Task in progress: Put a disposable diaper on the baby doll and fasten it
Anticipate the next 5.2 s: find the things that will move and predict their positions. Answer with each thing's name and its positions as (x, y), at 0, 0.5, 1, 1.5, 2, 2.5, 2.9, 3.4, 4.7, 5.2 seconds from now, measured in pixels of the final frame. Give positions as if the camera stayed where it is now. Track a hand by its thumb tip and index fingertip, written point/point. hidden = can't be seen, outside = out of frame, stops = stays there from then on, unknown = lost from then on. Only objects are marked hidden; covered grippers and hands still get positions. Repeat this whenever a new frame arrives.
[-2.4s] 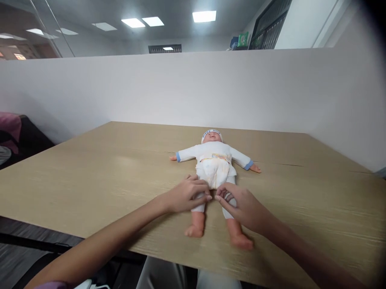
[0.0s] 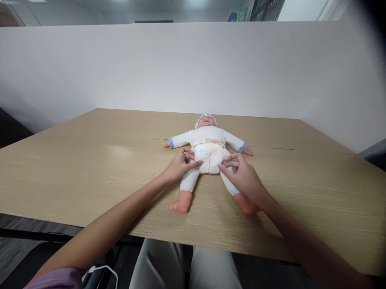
baby doll in white outfit: (209, 149) (208, 149) (208, 150) (208, 149) (208, 151) (208, 151) (208, 151) (208, 150) outside outside
white disposable diaper: (209, 157) (208, 158) (208, 158) (209, 157) (210, 161) (211, 161) (209, 161) (208, 157) outside outside
left hand: (204, 162)/(195, 155) (205, 161)/(201, 165) (201, 157)/(201, 160) (200, 158)/(195, 158) (220, 150)/(217, 143) (223, 154)/(217, 143) (221, 153)/(216, 141) (199, 136)/(197, 130) unknown
right hand: (219, 165)/(226, 163) (215, 169)/(217, 172) (217, 167)/(219, 168) (224, 164)/(224, 168) (216, 143)/(224, 150) (222, 140)/(227, 147) (221, 147)/(219, 145) (229, 155)/(225, 140) outside/(294, 278) outside

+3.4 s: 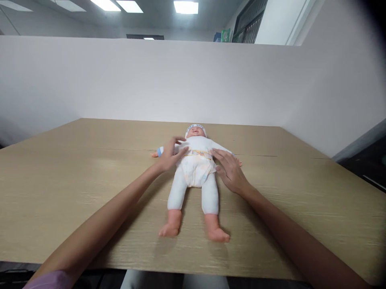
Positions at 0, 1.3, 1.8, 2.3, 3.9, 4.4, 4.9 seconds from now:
baby doll in white outfit: (195, 161) outside outside outside outside outside outside
white disposable diaper: (195, 169) hidden outside hidden hidden outside (201, 283)
right hand: (216, 166)/(211, 151) outside outside outside unknown

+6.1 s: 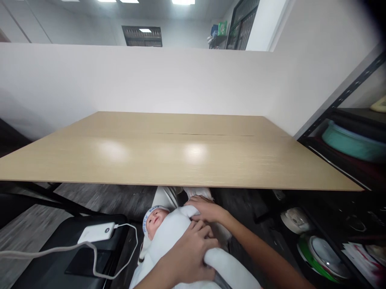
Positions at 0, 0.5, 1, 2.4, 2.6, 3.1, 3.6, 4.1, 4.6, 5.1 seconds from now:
baby doll in white outfit: (184, 245) (170, 239) (202, 203) (195, 148) (195, 141) (193, 133) (192, 130) stops
left hand: (216, 278)/(221, 254) (182, 277)/(191, 274) (173, 190)/(167, 172) (176, 141)/(172, 138) (177, 134)/(171, 131) (173, 130)/(169, 126) (173, 137)/(170, 131) outside unknown
right hand: (194, 219)/(186, 208) (190, 213)/(179, 199) (224, 177)/(224, 163) (216, 144)/(215, 140) (213, 137)/(212, 134) (213, 133)/(215, 130) (215, 139)/(219, 132) (229, 246)/(225, 243) (211, 249)/(206, 244) (213, 245)/(207, 245)

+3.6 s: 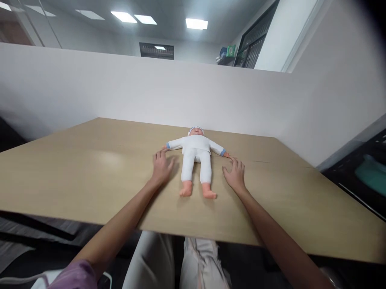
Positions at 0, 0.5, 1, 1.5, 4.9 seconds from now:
left hand: (174, 160)/(171, 152) outside unknown
right hand: (225, 167)/(229, 158) outside outside outside unknown

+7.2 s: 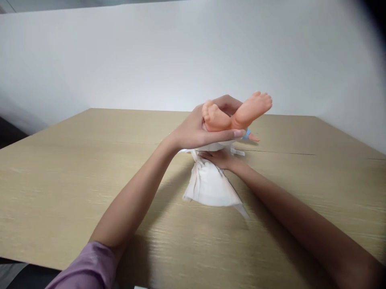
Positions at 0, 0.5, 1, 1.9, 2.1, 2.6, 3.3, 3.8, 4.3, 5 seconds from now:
baby doll in white outfit: (220, 136) (210, 139) (210, 146) (211, 146) (214, 162) stops
white disposable diaper: hidden (212, 181) (213, 183) (213, 183) (212, 182) (213, 159) (209, 160) (217, 171) stops
left hand: (246, 135)/(243, 120) (242, 162)/(243, 141) (196, 191)/(204, 177) (192, 191)/(202, 182) (202, 201)/(203, 181) (200, 149)/(202, 150) (202, 139)/(200, 145) (215, 143)/(212, 142) (234, 166)/(230, 151) (232, 165)/(228, 147)

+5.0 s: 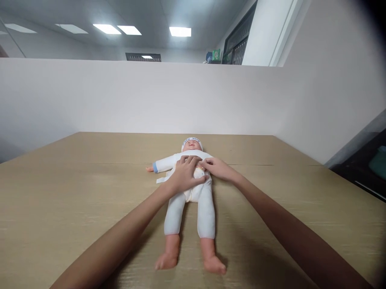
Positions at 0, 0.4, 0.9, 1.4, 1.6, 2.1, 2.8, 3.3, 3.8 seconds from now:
left hand: (207, 176)/(204, 162) (208, 176)/(201, 158) (178, 171)/(178, 168) (170, 175)/(167, 176) (169, 180)/(164, 183) (176, 167)/(174, 174) (178, 166)/(180, 172) (181, 172)/(180, 167) (183, 174)/(183, 169)
right hand: (200, 162)/(207, 168) (206, 177)/(199, 166) (208, 182)/(201, 167) (178, 171)/(183, 171) (175, 174)/(183, 170) (175, 176)/(182, 172) (180, 168)/(185, 172) (184, 166)/(188, 170) (187, 167)/(190, 167)

